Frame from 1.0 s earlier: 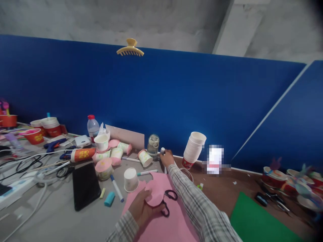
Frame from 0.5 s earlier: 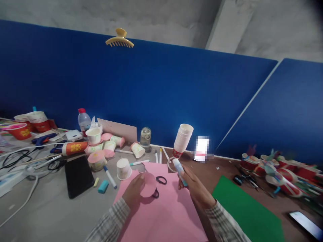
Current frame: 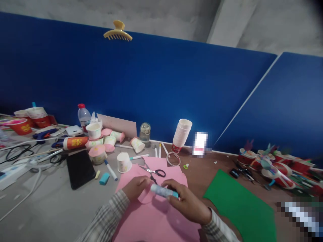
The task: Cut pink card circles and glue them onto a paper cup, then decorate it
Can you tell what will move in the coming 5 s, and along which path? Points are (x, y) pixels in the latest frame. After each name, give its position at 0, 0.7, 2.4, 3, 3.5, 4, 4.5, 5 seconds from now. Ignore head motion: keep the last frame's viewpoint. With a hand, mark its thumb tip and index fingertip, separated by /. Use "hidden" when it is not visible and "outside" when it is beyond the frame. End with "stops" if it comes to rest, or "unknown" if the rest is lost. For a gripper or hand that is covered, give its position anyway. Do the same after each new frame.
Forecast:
blue and white glue stick: (165, 192) (154, 201) (157, 191) (164, 185) (159, 189) (156, 191) (160, 192) (156, 197)
pink card circle: (147, 192) hidden hidden (149, 175) (150, 180) (150, 182) (149, 184) (150, 185)
right hand: (170, 198)/(161, 187) (151, 208)/(147, 198) (152, 195)/(152, 187) (160, 187)/(158, 181) (155, 192)/(155, 185) (157, 194)/(152, 188) (159, 196)/(153, 193) (154, 201)/(150, 195)

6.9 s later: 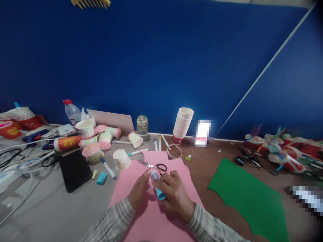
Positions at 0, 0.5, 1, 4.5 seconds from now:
blue and white glue stick: (158, 185) (158, 184) (169, 170) (170, 168)
pink card circle: (152, 180) (152, 180) (152, 175) (152, 173)
right hand: (158, 189)/(151, 184) (160, 189)/(153, 185) (166, 172)/(166, 166) (165, 171)/(169, 161)

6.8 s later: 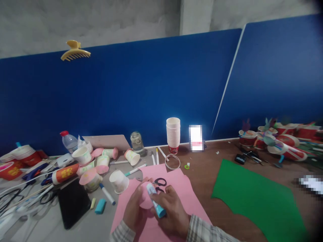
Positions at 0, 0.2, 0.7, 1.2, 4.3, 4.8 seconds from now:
blue and white glue stick: (156, 200) (155, 201) (151, 208) (152, 207) (162, 187) (154, 202)
pink card circle: (146, 196) (149, 197) (149, 199) (150, 198) (153, 194) (154, 192)
left hand: (142, 187)/(145, 179) (140, 187)/(150, 181) (140, 185)/(152, 180) (141, 186)/(152, 183) (151, 199)/(149, 181) (153, 199)/(152, 182)
right hand: (153, 207)/(149, 197) (151, 209)/(148, 199) (150, 217)/(143, 206) (150, 210)/(146, 205) (158, 192)/(155, 183) (152, 206)/(147, 197)

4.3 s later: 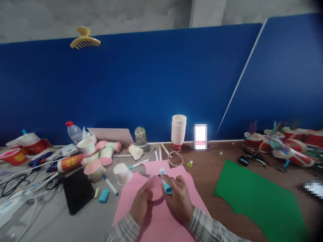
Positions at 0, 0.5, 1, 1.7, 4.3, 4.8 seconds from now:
blue and white glue stick: (166, 182) (157, 196) (159, 195) (170, 177) (156, 201) (159, 191)
right hand: (161, 186)/(159, 178) (155, 199)/(150, 190) (157, 197)/(153, 189) (164, 182)/(165, 171) (154, 208)/(149, 199) (157, 195)/(151, 187)

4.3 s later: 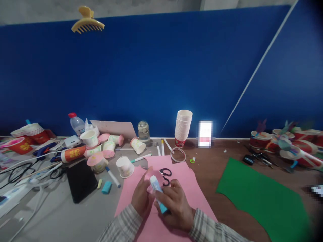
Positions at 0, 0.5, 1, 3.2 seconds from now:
blue and white glue stick: (158, 195) (161, 186) stops
right hand: (156, 201)/(152, 193) (159, 189)/(154, 181) stops

